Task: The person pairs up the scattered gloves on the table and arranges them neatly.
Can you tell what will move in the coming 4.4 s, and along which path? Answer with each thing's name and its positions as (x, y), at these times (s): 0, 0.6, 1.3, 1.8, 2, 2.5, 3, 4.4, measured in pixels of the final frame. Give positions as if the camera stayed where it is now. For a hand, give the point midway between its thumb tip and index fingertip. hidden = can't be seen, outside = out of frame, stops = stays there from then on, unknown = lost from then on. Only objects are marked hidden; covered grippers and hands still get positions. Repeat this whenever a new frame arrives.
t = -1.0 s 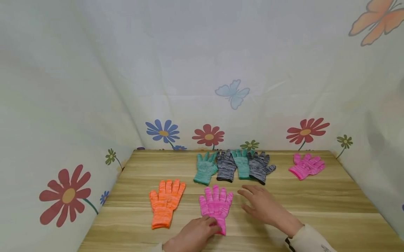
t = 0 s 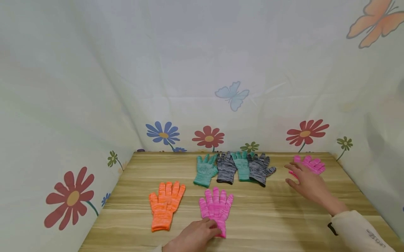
pink knit glove: (309, 165) (309, 165) (302, 168) (304, 167) (303, 166) (303, 171) (302, 177) (292, 184)
right hand: (279, 172) (295, 164) (294, 164) (294, 165) (293, 166) (293, 170) (293, 174) (286, 177)

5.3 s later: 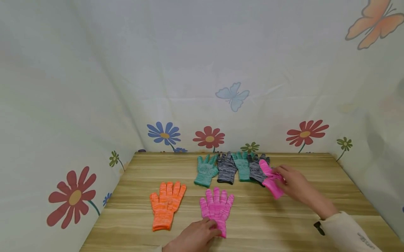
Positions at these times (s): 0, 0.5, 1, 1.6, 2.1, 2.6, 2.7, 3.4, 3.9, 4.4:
pink knit glove: (271, 179) (258, 181) (241, 186) (230, 190) (220, 193) (213, 202) (212, 205) (213, 207) stops
left hand: (215, 237) (220, 219) (225, 196) (223, 197) (214, 202) (204, 213) (203, 216) (212, 230) (212, 234) (212, 234)
right hand: (267, 177) (253, 178) (238, 182) (226, 187) (217, 188) (210, 198) (209, 201) (216, 191) (216, 195) (210, 192)

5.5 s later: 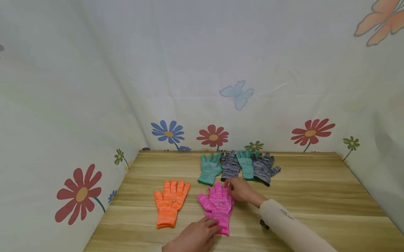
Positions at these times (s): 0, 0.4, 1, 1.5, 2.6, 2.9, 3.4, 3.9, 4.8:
left hand: (215, 232) (215, 230) (214, 225) (215, 224) (220, 235) (216, 211) (212, 209) (213, 214) (219, 217)
right hand: (222, 188) (226, 185) (224, 191) (228, 195) (228, 195) (220, 199) (219, 205) (216, 211) (236, 194)

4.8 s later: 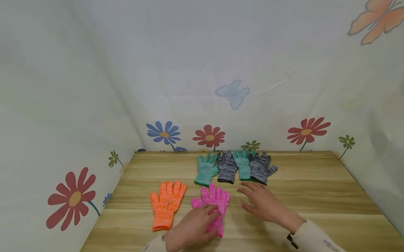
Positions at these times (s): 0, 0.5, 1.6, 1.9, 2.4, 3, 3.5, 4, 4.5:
teal knit glove: (206, 169) (206, 169) (206, 169) (206, 169) (209, 170) (209, 168) (210, 166) (215, 158) (235, 172)
left hand: (216, 219) (217, 223) (209, 179) (207, 173) (207, 169) (208, 170) (204, 162) (208, 155) (225, 168)
right hand: (233, 195) (239, 185) (242, 178) (242, 181) (242, 185) (241, 188) (241, 187) (241, 181) (241, 178)

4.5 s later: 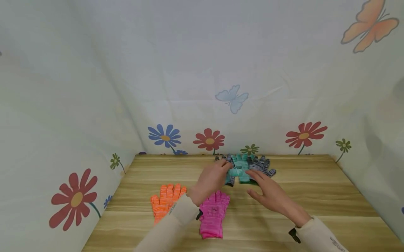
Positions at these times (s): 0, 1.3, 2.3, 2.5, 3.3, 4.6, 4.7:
teal knit glove: (234, 172) (246, 203) (244, 208) (243, 208) (246, 207) stops
left hand: (225, 170) (241, 216) (247, 239) (248, 240) (252, 244) stops
right hand: (240, 179) (247, 197) (235, 202) (235, 203) (250, 207) (236, 165) (235, 166)

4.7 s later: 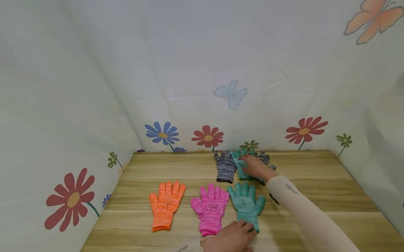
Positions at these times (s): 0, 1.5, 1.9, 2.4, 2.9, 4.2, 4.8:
teal knit glove: (241, 165) (239, 163) (239, 162) (240, 162) (242, 161) (250, 149) (254, 152)
left hand: (251, 240) (250, 240) (250, 241) (250, 241) (249, 240) (249, 240) (249, 231)
right hand: (234, 163) (233, 167) (233, 166) (234, 162) (236, 155) (250, 146) (257, 151)

